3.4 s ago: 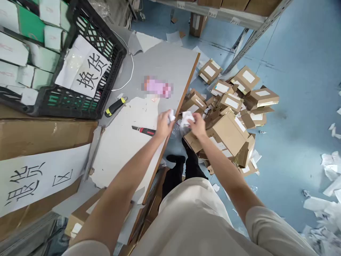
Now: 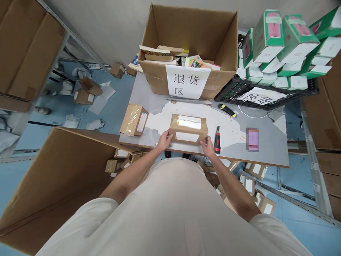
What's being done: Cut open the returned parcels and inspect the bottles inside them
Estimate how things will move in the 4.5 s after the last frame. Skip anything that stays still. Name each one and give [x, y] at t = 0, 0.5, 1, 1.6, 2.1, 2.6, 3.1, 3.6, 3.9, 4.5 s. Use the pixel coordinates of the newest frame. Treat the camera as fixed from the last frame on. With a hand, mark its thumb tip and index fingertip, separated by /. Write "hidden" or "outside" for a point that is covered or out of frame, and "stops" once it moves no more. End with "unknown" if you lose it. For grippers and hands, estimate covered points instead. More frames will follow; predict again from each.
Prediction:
left hand: [173, 134]/[172, 129] [171, 133]/[173, 134] [174, 146]/[173, 137] [174, 127]/[171, 135] [173, 140]/[172, 130] [173, 133]/[173, 130] [172, 125]/[173, 131] [174, 142]/[174, 137] [174, 126]/[173, 132] [185, 138]/[185, 133]
right hand: [200, 140]/[202, 137] [203, 138]/[202, 137] [198, 148]/[201, 139] [203, 131]/[203, 136] [202, 144]/[200, 133] [203, 136]/[201, 136] [205, 133]/[201, 136] [198, 146]/[199, 138] [204, 132]/[203, 135] [214, 141]/[219, 137]

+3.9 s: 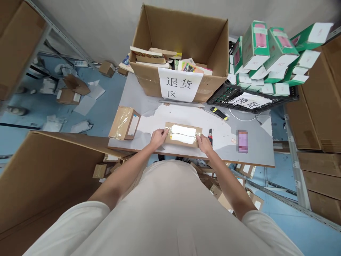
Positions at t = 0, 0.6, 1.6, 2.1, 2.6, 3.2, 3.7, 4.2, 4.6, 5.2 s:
small cardboard parcel with white labels: [183, 134] [184, 133] [181, 131] [183, 131] [185, 131] [185, 131] [186, 130] [186, 118] [182, 125] [180, 127]
red and black utility knife: [210, 138] [214, 136] [158, 129] [194, 133] [233, 133] [226, 134] [223, 137] [217, 136] [199, 135] [209, 125]
left hand: [168, 130]/[166, 136] [178, 142]/[178, 137] [178, 142]/[178, 137] [178, 141]/[177, 138] [181, 141]/[179, 133] [185, 144]/[183, 124] [185, 140]/[183, 122] [186, 129]/[175, 116] [178, 132]/[175, 117] [174, 128]/[162, 119]
right hand: [197, 135]/[197, 139] [207, 144]/[212, 140] [184, 133]/[172, 129] [211, 137]/[196, 133] [226, 146]/[226, 135] [211, 145]/[209, 136] [212, 148]/[209, 139] [205, 143]/[205, 140] [195, 139]/[196, 139] [203, 130]/[203, 128]

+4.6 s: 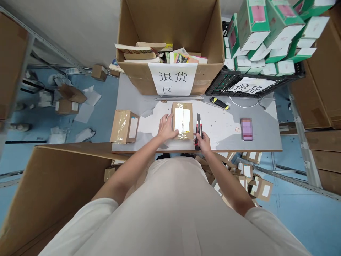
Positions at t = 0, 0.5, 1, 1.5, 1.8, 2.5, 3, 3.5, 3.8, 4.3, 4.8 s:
small cardboard parcel with white labels: [182, 121] [180, 123] [181, 124] [181, 125] [180, 124] [181, 129] [180, 130] [183, 131] [183, 124] stops
red and black utility knife: [199, 132] [206, 121] [205, 132] [207, 135] [208, 143] [205, 125] [204, 136] [206, 130] [203, 114] [180, 122] [178, 122]
left hand: [178, 129]/[173, 113] [174, 124]/[161, 117] [181, 133]/[174, 115] [181, 136]/[175, 116] [181, 136]/[175, 116] [166, 127]/[165, 124] [169, 145]/[162, 133] [166, 138]/[166, 137] [175, 135]/[168, 125] [178, 138]/[180, 130] [177, 138]/[181, 129]
right hand: [197, 133]/[197, 134] [204, 123]/[203, 122] [205, 135]/[206, 128] [205, 137]/[203, 128] [208, 146]/[206, 138] [197, 130]/[202, 130] [197, 142]/[201, 137] [199, 136]/[204, 137] [200, 121]/[203, 123] [186, 126]/[177, 120] [185, 124]/[174, 120]

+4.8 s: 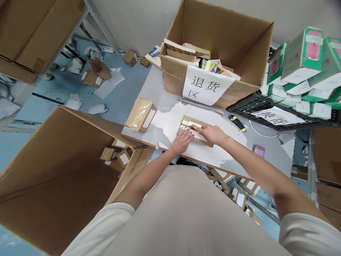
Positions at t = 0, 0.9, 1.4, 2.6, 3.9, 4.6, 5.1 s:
small cardboard parcel with white labels: [196, 132] [200, 130] [203, 131] [202, 124] [196, 135] stops
red and black utility knife: [195, 128] [254, 155] [263, 150] [262, 153] [225, 147] [217, 155] [218, 158]
left hand: [187, 143]/[194, 136] [190, 139]/[195, 135] [198, 143]/[200, 121] [199, 131]/[190, 120] [190, 139]/[192, 119] [188, 146]/[195, 124] [189, 145]/[195, 125]
right hand: [202, 133]/[192, 126] [251, 163]/[242, 152] [227, 152]/[226, 144] [226, 151]/[220, 148] [218, 147]/[219, 145] [214, 159]/[217, 151] [211, 165]/[211, 155]

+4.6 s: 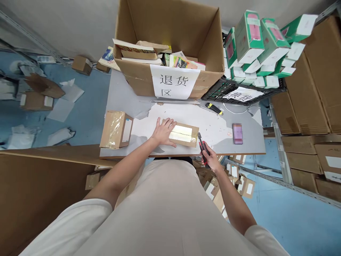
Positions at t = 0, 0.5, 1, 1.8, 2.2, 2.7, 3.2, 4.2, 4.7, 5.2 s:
small cardboard parcel with white labels: [181, 134] [182, 134] [180, 129] [180, 131] [181, 131] [183, 126] [183, 132] [183, 130] [182, 124] [182, 128]
red and black utility knife: [204, 149] [205, 151] [206, 138] [207, 146] stops
white foam wrapping sheet: hidden hidden hidden [186, 138] [186, 138] [186, 138] [186, 138] [186, 138] [186, 138] [176, 131]
left hand: [176, 146]/[177, 123] [177, 144]/[177, 123] [175, 140]/[176, 127] [173, 151]/[179, 139] [178, 144]/[177, 129] [172, 122]/[172, 117] [177, 135]/[175, 136] [168, 133]/[168, 116] [167, 130]/[167, 113] [172, 140]/[166, 114]
right hand: [203, 150]/[204, 141] [202, 155]/[199, 146] [204, 143]/[207, 138] [190, 121]/[190, 118] [188, 135]/[183, 130] [191, 137]/[188, 133] [186, 147]/[183, 144] [201, 137]/[200, 128] [204, 135]/[200, 128] [189, 133]/[183, 125]

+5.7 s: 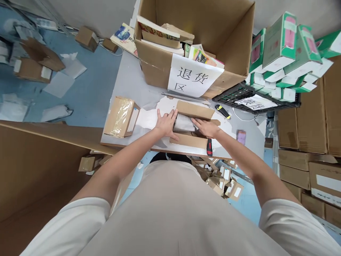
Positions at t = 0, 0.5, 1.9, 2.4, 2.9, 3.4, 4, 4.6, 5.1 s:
small cardboard parcel with white labels: [192, 126] [195, 120] hidden hidden [276, 167] stops
black book with 365 on the cover: hidden [180, 119] [239, 131] [225, 142] [233, 136] [222, 138] [231, 152] [224, 140] [234, 147]
white foam wrapping sheet: [185, 124] [200, 123] [296, 172] [207, 134] [157, 117] [198, 147] stops
left hand: [180, 139]/[177, 110] [182, 132]/[176, 106] [231, 158]/[218, 142] [176, 146]/[168, 140] [155, 132]/[136, 127] [208, 152]/[204, 143] [216, 154]/[217, 153] [207, 156]/[204, 148] [213, 152]/[216, 152]
right hand: [199, 129]/[191, 120] [210, 123]/[203, 117] [314, 161]/[332, 137] [239, 147]/[234, 142] [243, 145]/[237, 141] [247, 132]/[237, 125] [254, 135]/[244, 118] [254, 121]/[239, 117] [264, 134]/[249, 114]

